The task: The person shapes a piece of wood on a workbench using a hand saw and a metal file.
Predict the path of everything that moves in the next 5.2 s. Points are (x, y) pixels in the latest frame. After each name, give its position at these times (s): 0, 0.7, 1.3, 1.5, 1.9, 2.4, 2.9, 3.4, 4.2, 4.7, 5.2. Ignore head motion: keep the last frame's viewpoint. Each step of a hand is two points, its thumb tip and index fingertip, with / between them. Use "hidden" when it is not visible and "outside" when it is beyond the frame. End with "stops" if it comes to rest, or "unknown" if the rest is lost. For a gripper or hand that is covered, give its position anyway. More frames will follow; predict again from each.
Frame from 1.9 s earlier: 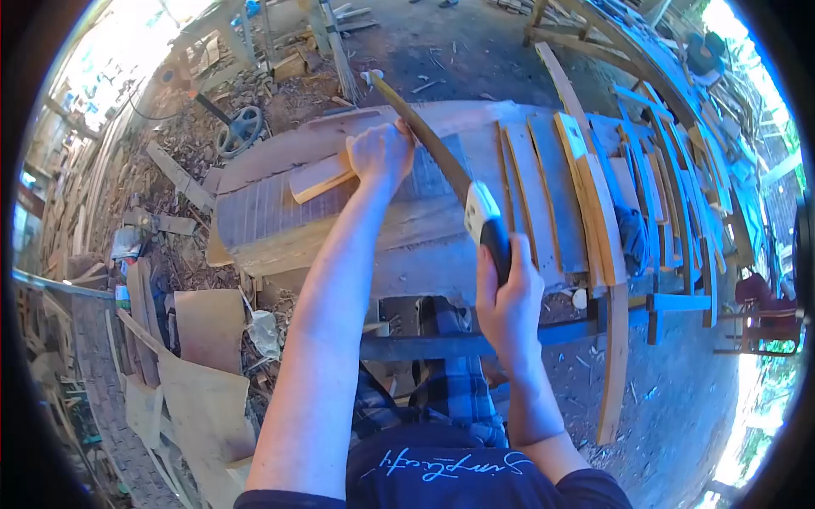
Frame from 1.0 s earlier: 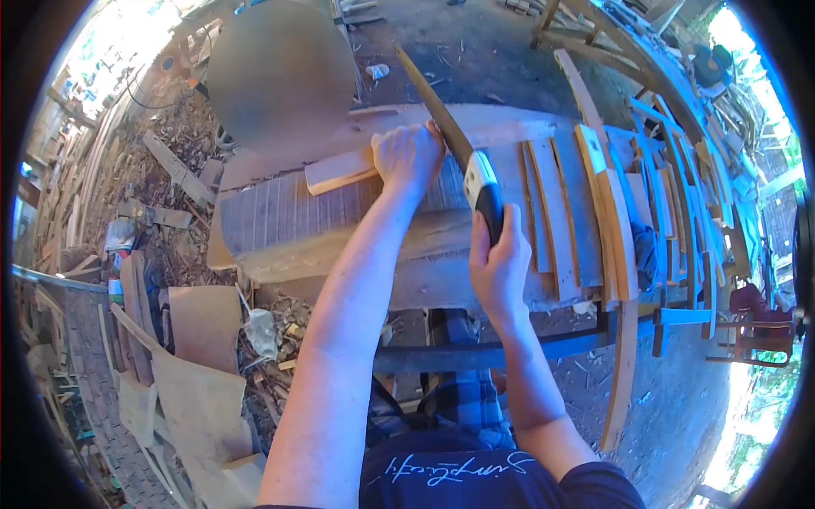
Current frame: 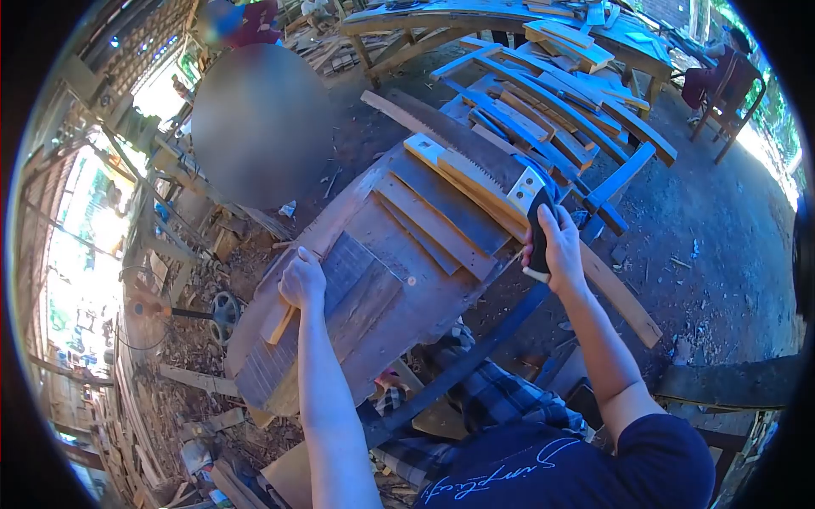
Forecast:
hand saw with black and white handle: (494, 163) (491, 148) stops
wooden frame bow saw: (553, 108) (553, 108) (553, 108) (553, 108) (553, 108) (554, 100) (551, 96) (532, 66) outside (270, 236) (273, 236)
short flat wooden slat: (318, 248) (322, 240) (323, 247) (320, 253) (317, 259) (327, 246) (337, 239) (324, 252) (300, 302) (290, 312) (292, 310)
left hand: (302, 247)/(303, 267) (302, 245)/(302, 261) (308, 248)/(306, 259) (307, 249)/(306, 260) (309, 251)/(308, 263) (311, 250)/(309, 262) (311, 253)/(310, 267) (311, 252)/(310, 264) (289, 296)/(282, 286) (291, 297)/(285, 292) (292, 296)/(287, 291)
right hand: (544, 205)/(538, 216) (547, 183)/(560, 166) (618, 204)/(629, 200) (615, 199)/(625, 197) (611, 166)/(610, 178) (624, 164)/(610, 174) (611, 157)/(612, 170) (600, 128)/(602, 140) (294, 210)/(322, 259) (290, 417)/(310, 423) (285, 423)/(302, 427)

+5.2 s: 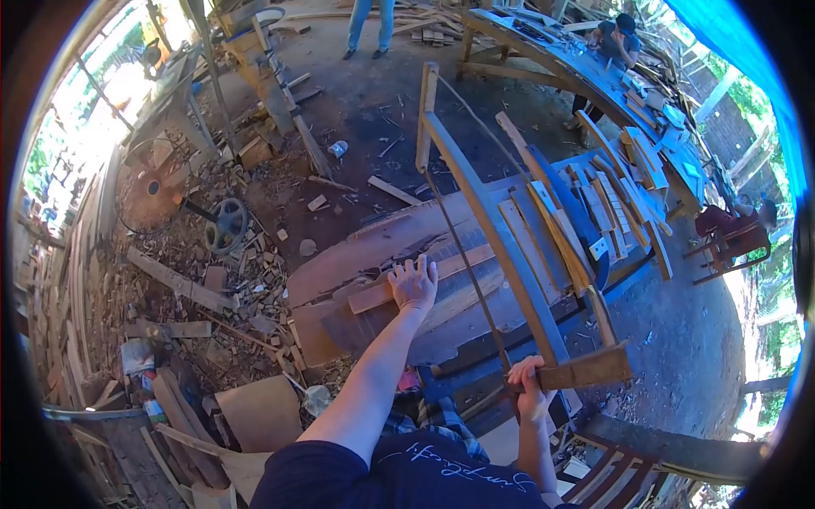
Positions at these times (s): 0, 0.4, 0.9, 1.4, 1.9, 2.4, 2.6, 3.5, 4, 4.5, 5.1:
wooden frame bow saw: (500, 235) (503, 249) (514, 259) (502, 256) (480, 254) (493, 263) (488, 270) (507, 278) (509, 278) stops
left hand: (432, 264)/(421, 257) (432, 262)/(420, 253) (433, 265)/(423, 257) (432, 267)/(421, 255) (434, 266)/(421, 256) (434, 267)/(421, 257) (434, 268)/(421, 261) (433, 287)/(415, 267) (435, 291)/(417, 272) stops
right hand: (527, 368)/(524, 371) (524, 375)/(527, 376) (542, 378)/(545, 378) (539, 385)/(537, 387) (521, 395)/(521, 392) (513, 394)/(522, 388) (514, 395)/(525, 389) (525, 383)/(527, 385) (526, 383)/(526, 386) (523, 387)/(522, 390) (525, 390)/(521, 395)

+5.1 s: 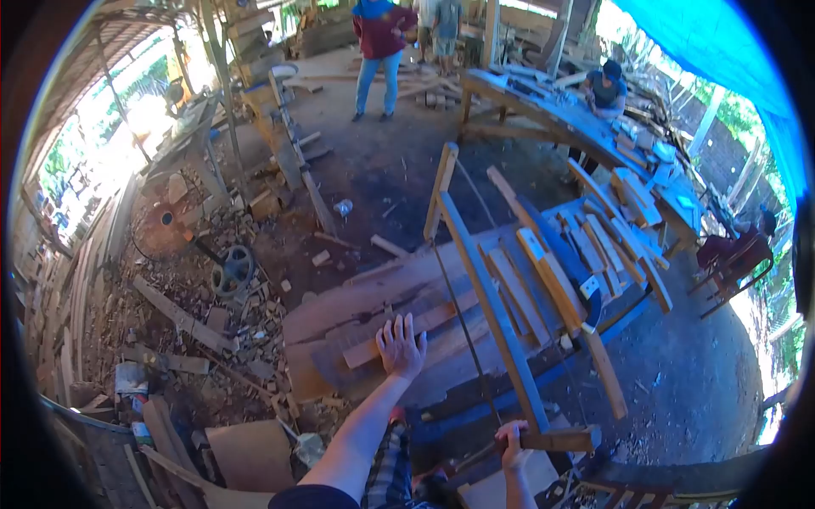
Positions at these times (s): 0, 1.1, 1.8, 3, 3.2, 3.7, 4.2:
wooden frame bow saw: (495, 309) (503, 318) (475, 316) (461, 291) (456, 292) (464, 305) (455, 303)
short flat wooden slat: (422, 323) (428, 305) stops
left hand: (423, 334)/(408, 315) (429, 310)/(421, 297) (418, 290)/(411, 303) (423, 293)/(418, 306) stops
right hand: (514, 426)/(510, 432) (516, 427)/(514, 429) (500, 426)/(498, 429) (481, 402)/(478, 408) (490, 413)/(487, 419) (495, 418)/(491, 426) (486, 427)/(482, 428)

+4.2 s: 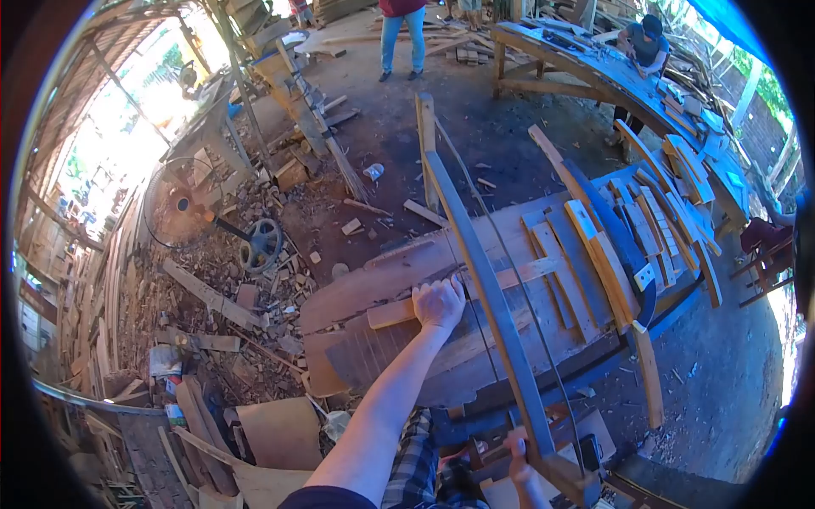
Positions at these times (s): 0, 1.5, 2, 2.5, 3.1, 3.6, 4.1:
wooden frame bow saw: (492, 295) (501, 261) (499, 274) (507, 286) (512, 295) (499, 263) (510, 281)
right hand: (513, 445)/(509, 443) (503, 364)/(503, 370) (511, 387)/(506, 395) (516, 413)/(514, 419) (522, 422)/(517, 434) (507, 369)/(505, 376) (529, 418)/(529, 425)

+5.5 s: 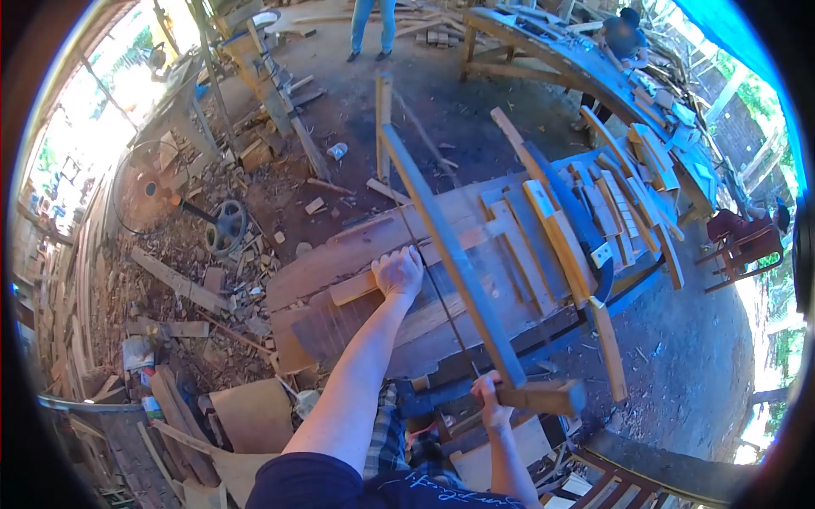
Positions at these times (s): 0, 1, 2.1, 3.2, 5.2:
wooden frame bow saw: (453, 255) (435, 238) (450, 275) (467, 273) (464, 267)
short flat wooden slat: (422, 257) (425, 268) (425, 266) (427, 271) (432, 271)
right hand: (485, 378)/(481, 385) (456, 362)/(456, 366) (478, 401)/(476, 402) (491, 405)/(486, 411) (529, 390)/(523, 392)

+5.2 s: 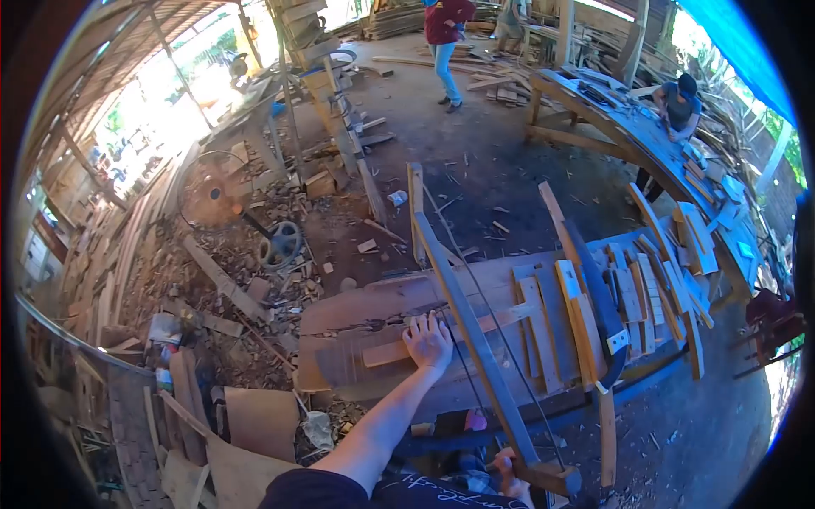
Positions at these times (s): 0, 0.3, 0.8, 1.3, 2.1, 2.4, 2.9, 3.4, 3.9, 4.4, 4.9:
wooden frame bow saw: (474, 337) (468, 325) (485, 331) (484, 328) (511, 355) (514, 375) (511, 382) (505, 368) (513, 356) (511, 354) (496, 338)
left hand: (441, 324)/(431, 313) (453, 403)/(452, 400) (443, 470)/(437, 471) (485, 505)/(481, 503) (470, 477)/(467, 472) (468, 500)/(470, 490) (453, 463)/(454, 453) (438, 324)/(430, 318) (444, 326)/(438, 327) (439, 320)/(436, 323) (439, 322)/(437, 327)
right hand: (503, 458)/(500, 458) (531, 447)/(526, 451) (524, 449)/(522, 449) (523, 447)/(523, 448) (524, 442)/(523, 447) (523, 440)/(524, 445) (516, 441)/(516, 444) (508, 447)/(509, 452) (507, 429)/(508, 434) (511, 436)/(515, 441) (501, 417)/(506, 421)

